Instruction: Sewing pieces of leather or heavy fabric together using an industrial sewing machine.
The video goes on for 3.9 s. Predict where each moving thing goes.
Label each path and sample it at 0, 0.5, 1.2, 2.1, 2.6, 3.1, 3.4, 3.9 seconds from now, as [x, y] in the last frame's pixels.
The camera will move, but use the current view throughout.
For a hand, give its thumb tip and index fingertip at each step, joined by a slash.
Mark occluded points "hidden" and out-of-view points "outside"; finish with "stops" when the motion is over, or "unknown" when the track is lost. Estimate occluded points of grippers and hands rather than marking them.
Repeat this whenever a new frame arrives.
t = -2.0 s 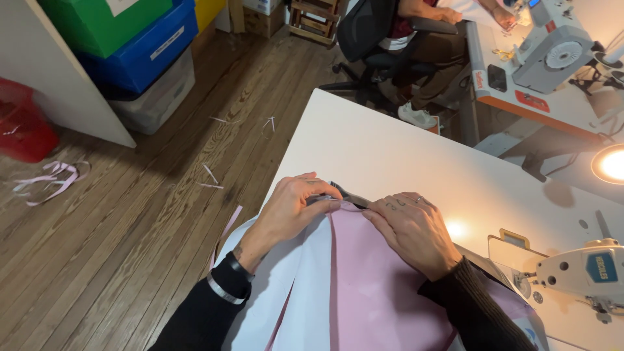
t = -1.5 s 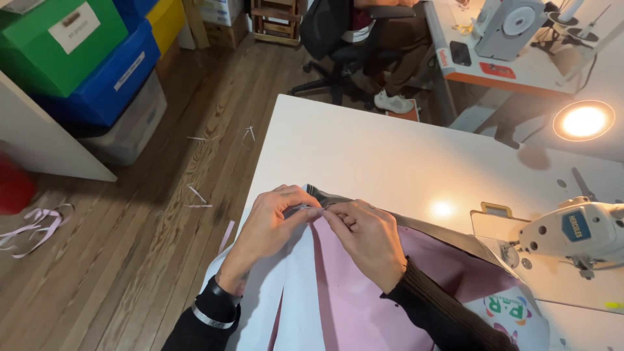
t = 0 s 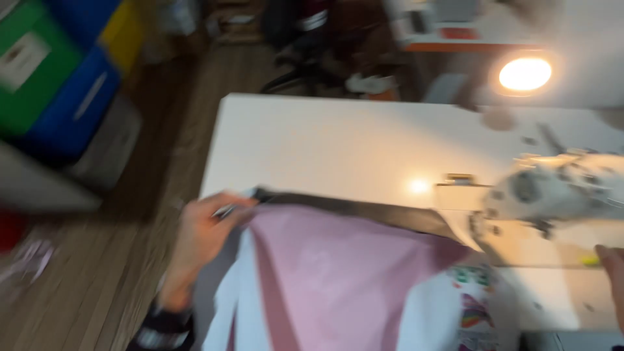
pink and white fabric bag: [336, 273] [302, 278] [298, 282] [290, 287] [282, 285] stops
left hand: [243, 206]/[246, 199] [245, 211]/[231, 199] [226, 217]/[228, 205] [224, 206]/[220, 205] [221, 209]/[215, 208] [224, 212]/[219, 209] [222, 209]/[214, 206] [227, 202]/[203, 202]
right hand: [580, 245]/[589, 243] [326, 222]/[329, 203] [316, 215]/[319, 197] [301, 217]/[308, 199] [288, 211]/[285, 198] [286, 211]/[284, 199] [284, 207]/[283, 198] [248, 208]/[249, 195]

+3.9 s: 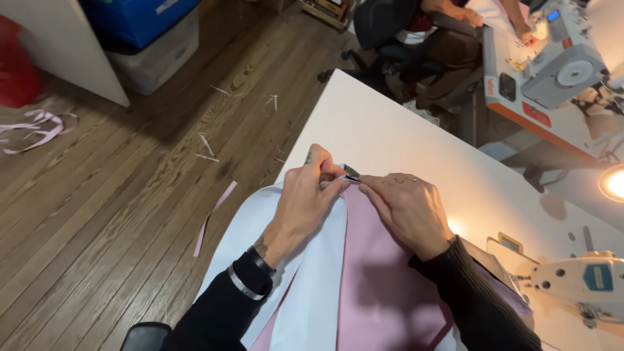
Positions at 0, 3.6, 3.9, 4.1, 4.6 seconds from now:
pink and white fabric bag: [371, 273] hidden [433, 272] [411, 275] [395, 261]
right hand: [364, 190]/[364, 180] outside unknown

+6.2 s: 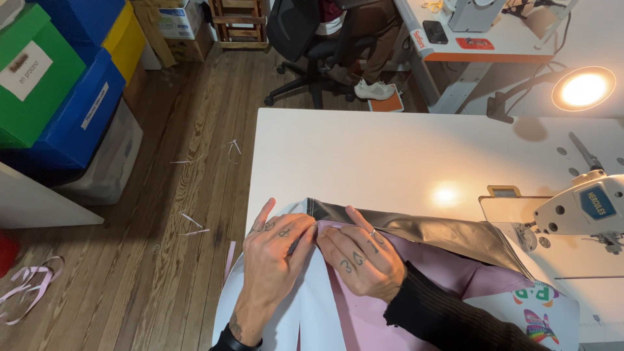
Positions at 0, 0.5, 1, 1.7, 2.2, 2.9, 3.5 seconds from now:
pink and white fabric bag: [380, 297] [384, 294] [390, 312] [394, 307] [402, 314] [442, 324] [409, 322]
left hand: [311, 229]/[311, 224] [308, 230]/[309, 219] [306, 234]/[316, 228] [316, 225]/[325, 225] [310, 225]/[317, 219] [412, 269]/[425, 251] [350, 246]/[344, 219]
right hand: [325, 239]/[322, 231] [333, 237]/[331, 229] [337, 235]/[338, 221] [345, 233]/[341, 220] [381, 233]/[381, 223] outside/[544, 344] [556, 329]/[554, 321]

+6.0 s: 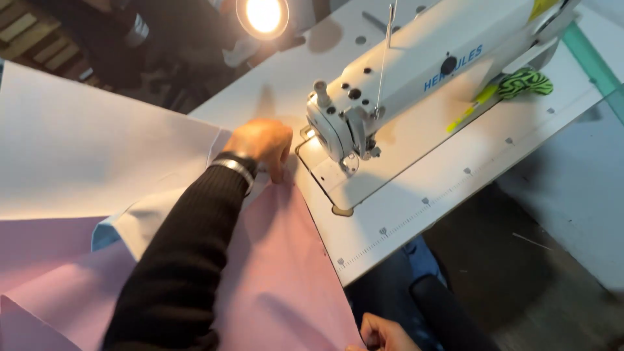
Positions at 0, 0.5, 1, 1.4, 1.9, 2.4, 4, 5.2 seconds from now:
pink and white fabric bag: [185, 244] [198, 265] [204, 269] [201, 264] [217, 255] [217, 276] [248, 261] [261, 330]
left hand: [277, 183]/[278, 165] [295, 164]/[290, 150] [288, 177]/[285, 169] [277, 180]/[276, 175] [292, 111]/[293, 110] [240, 94]/[245, 98] [347, 205]/[331, 172] unknown
right hand: [351, 345]/[373, 340] [393, 321]/[407, 317] [417, 310]/[430, 302] [425, 306]/[439, 299] [401, 323]/[411, 313] [412, 321]/[427, 313] [433, 311]/[447, 305] [450, 308]/[430, 303]

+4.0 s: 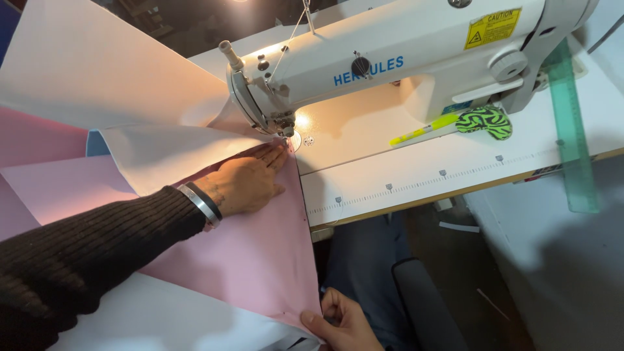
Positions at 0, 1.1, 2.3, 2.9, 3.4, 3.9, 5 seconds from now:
pink and white fabric bag: [156, 190] [130, 248] [135, 238] [146, 224] [155, 221] [141, 252] [143, 249]
right hand: [306, 314]/[323, 316] [308, 315]/[300, 304] [313, 261]/[296, 249] [315, 255]/[298, 235] [467, 121]/[479, 100] [468, 127]/[481, 109] [475, 128]/[487, 112]

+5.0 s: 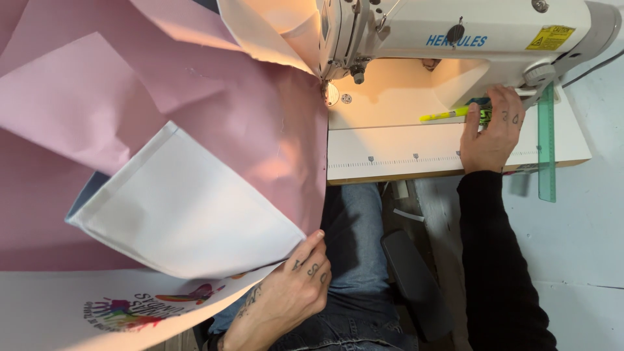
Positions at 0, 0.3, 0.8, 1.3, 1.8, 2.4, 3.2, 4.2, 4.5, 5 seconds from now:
pink and white fabric bag: [161, 132] [161, 146] [159, 135] [157, 139] [159, 135] [145, 137] [164, 159] [143, 155] [150, 129] [169, 129]
left hand: [315, 284]/[314, 259] [333, 282]/[329, 259] [326, 282]/[325, 260] [309, 283]/[317, 258] [316, 288]/[317, 259] [313, 287]/[316, 259] [316, 283]/[320, 263] [308, 284]/[308, 267] [304, 290]/[308, 267] [303, 282]/[306, 250]
right hand: [475, 107]/[489, 95] [467, 105]/[481, 92] [435, 119]/[448, 106] [417, 130]/[419, 115] [337, 110]/[320, 103] [328, 99]/[315, 93] [322, 100]/[314, 94] [307, 104]/[325, 102] [322, 106]/[324, 105] [498, 124]/[501, 122]

